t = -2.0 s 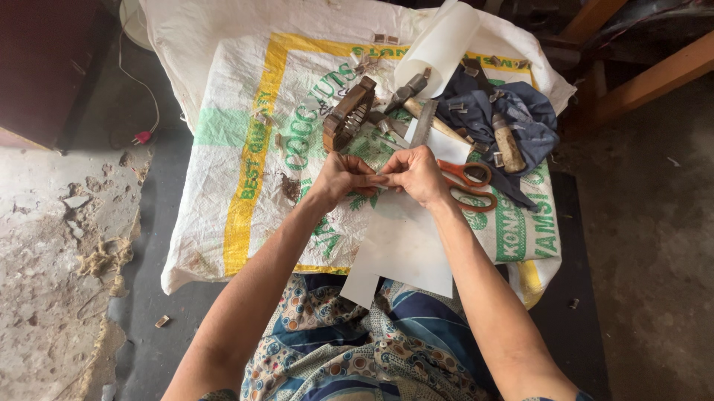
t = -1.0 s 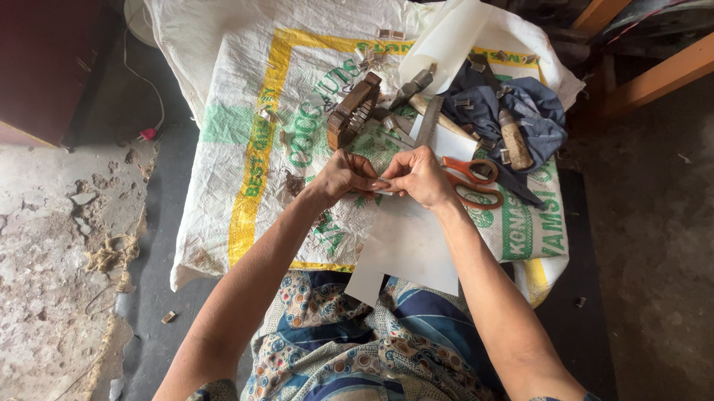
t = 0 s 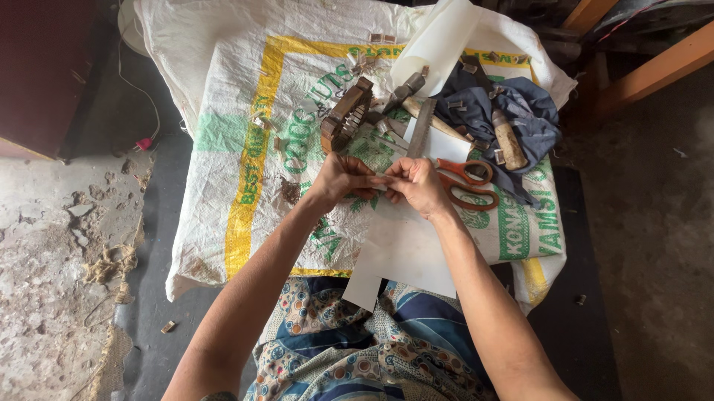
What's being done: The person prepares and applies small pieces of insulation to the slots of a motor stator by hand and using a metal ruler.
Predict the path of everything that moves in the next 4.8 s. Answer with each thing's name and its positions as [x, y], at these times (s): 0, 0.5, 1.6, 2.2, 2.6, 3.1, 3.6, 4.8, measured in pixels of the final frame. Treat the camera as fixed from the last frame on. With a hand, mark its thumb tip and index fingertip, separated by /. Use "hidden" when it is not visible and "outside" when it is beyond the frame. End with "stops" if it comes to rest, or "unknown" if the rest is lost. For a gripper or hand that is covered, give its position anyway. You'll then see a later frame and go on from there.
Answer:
left hand: [377, 181]/[374, 181] [378, 183]/[371, 180] [380, 188]/[370, 186] [380, 182]/[374, 182] [381, 181]/[374, 184] [383, 181]/[369, 187] [384, 188]/[377, 185] [390, 174]/[387, 173]

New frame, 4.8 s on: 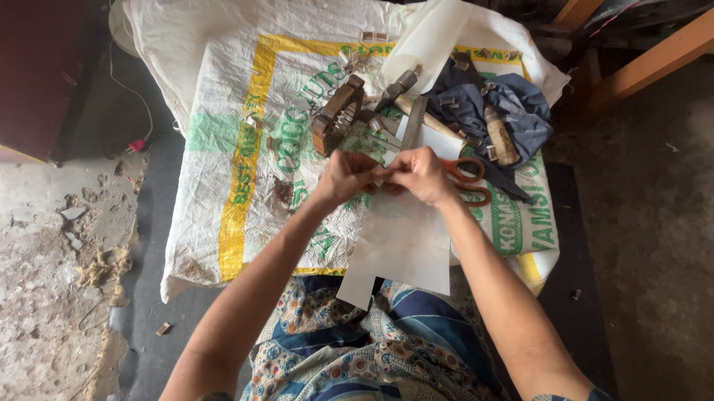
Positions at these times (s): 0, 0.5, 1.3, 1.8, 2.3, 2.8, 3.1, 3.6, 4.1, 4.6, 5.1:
small white insulation piece: [379, 177] [380, 162] [378, 161] [378, 161] [377, 159] [376, 162] [374, 162] [374, 170] hidden hidden hidden
metal ruler: [414, 125] [414, 125] [414, 125] [414, 125] [414, 125] [414, 125] [414, 125] [414, 125] [414, 125] [391, 133] [392, 138]
left hand: [383, 172]/[380, 171] [379, 154]/[376, 165] [378, 149]/[375, 158] [382, 151]/[375, 160] [384, 153]/[382, 158] [384, 154]/[380, 160] [383, 152]/[380, 160] [379, 162]/[369, 167] [369, 162]/[367, 163] [370, 159]/[369, 165] [368, 165]/[360, 153]
right hand: [383, 176]/[386, 176] [384, 163]/[385, 166] [383, 162]/[381, 163] [383, 164]/[381, 163] [387, 164]/[379, 162] [383, 167]/[377, 164] [379, 168]/[376, 166] [374, 172]/[381, 174] [384, 175]/[378, 176] [388, 177]/[382, 176] [387, 158]/[408, 142]

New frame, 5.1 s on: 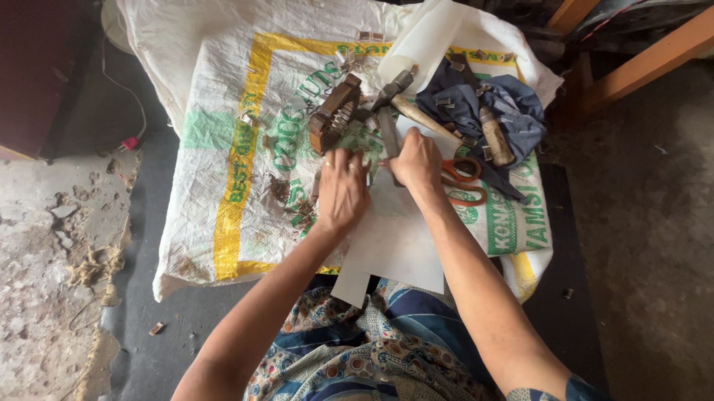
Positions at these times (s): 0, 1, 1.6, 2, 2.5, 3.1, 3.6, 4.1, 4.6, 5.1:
small white insulation piece: hidden [367, 180] [368, 167] [366, 167] [367, 166] [366, 167] [365, 167] [364, 168] [364, 167] [366, 162]
metal ruler: [390, 138] [423, 131] [403, 127] [398, 128] [404, 125] [403, 131] [402, 132] [398, 129] [394, 126] [394, 119]
left hand: [366, 165]/[358, 153] [358, 190]/[367, 179] [358, 191]/[371, 170] [356, 188]/[374, 174] [358, 188]/[371, 174] [357, 193]/[372, 169] [358, 189]/[371, 171] [362, 191]/[370, 172] stops
right hand: [384, 158]/[405, 143] [396, 148]/[396, 149] [374, 157]/[380, 149] [372, 162]/[378, 148] [375, 157]/[383, 147] [375, 161]/[379, 148] [373, 161]/[379, 148] [370, 160]/[380, 148] [370, 156]/[379, 151] [370, 151]/[381, 144]

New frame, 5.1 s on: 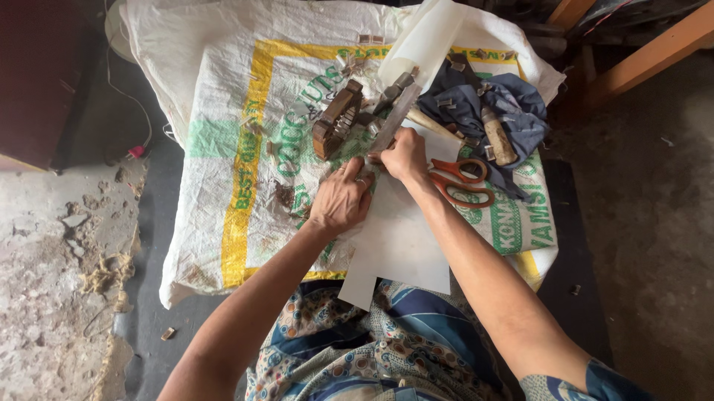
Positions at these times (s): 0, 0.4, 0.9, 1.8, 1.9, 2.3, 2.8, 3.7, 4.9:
metal ruler: [394, 121] [394, 120] [396, 120] [396, 121] [396, 119] [417, 117] [388, 143] [391, 157] [389, 158]
left hand: [367, 194]/[369, 178] [370, 189]/[367, 163] [371, 187]/[370, 172] [369, 191]/[367, 182] [371, 187]/[368, 178] [365, 182]/[366, 144] [369, 173]/[365, 125] [356, 183]/[355, 134] [358, 183]/[354, 140]
right hand: [372, 153]/[382, 145] [370, 153]/[379, 143] [371, 155]/[379, 147] [371, 149]/[381, 143] [371, 146]/[381, 141] [382, 144]/[386, 137] [377, 160]/[396, 165] [379, 170]/[380, 166] [376, 182]/[381, 180]

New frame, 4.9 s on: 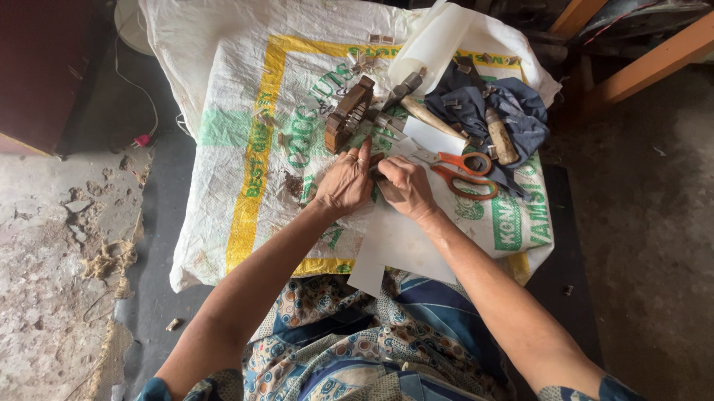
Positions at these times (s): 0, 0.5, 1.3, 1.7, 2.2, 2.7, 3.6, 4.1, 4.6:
metal ruler: [396, 155] [440, 123] [430, 131] stops
left hand: [364, 179]/[362, 138] [352, 179]/[360, 130] [373, 164]/[367, 150] [373, 167]/[368, 166] [371, 172]/[368, 168] [378, 167]/[375, 162] [372, 159]/[374, 154] [368, 166]/[367, 162] [377, 168]/[376, 170]
right hand: [382, 178]/[387, 176] [418, 141]/[441, 126] [384, 163]/[382, 159] [379, 170]/[378, 161] [387, 175]/[380, 164] [386, 162]/[385, 159] [381, 163]/[380, 152] [385, 170]/[378, 158] [386, 171]/[382, 163]

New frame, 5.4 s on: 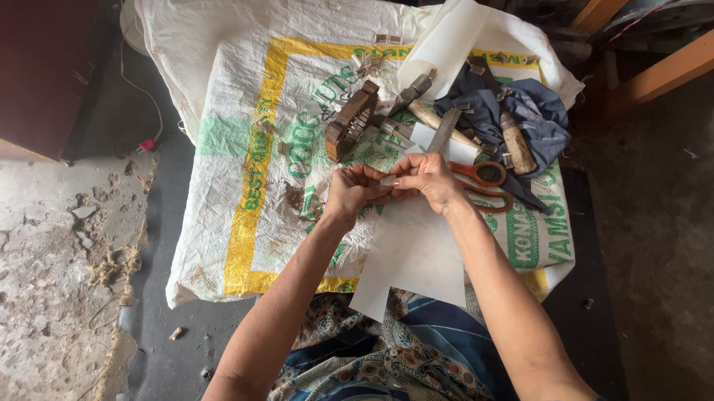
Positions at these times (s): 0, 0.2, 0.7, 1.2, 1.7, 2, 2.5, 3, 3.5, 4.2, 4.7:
small white insulation piece: [388, 180] [390, 183] [390, 184] [371, 160] [367, 131] [366, 131] [366, 126] hidden hidden hidden hidden
left hand: [385, 186]/[381, 180] [381, 191]/[381, 182] [378, 182]/[378, 176] [367, 162]/[367, 158] [350, 163]/[320, 108] [349, 147]/[344, 140] [348, 151]/[343, 152] [347, 152]/[342, 154] [347, 150]/[343, 154] [346, 154]/[342, 151] [348, 150]/[345, 146]
right hand: [394, 182]/[394, 175] [397, 186]/[395, 177] [397, 191]/[386, 178] [376, 166]/[371, 154] [373, 129]/[375, 133] [369, 132]/[373, 129] [367, 129]/[375, 137] [366, 133]/[370, 138] [371, 127]/[369, 130] [376, 135]/[369, 134] [365, 129]/[368, 137]

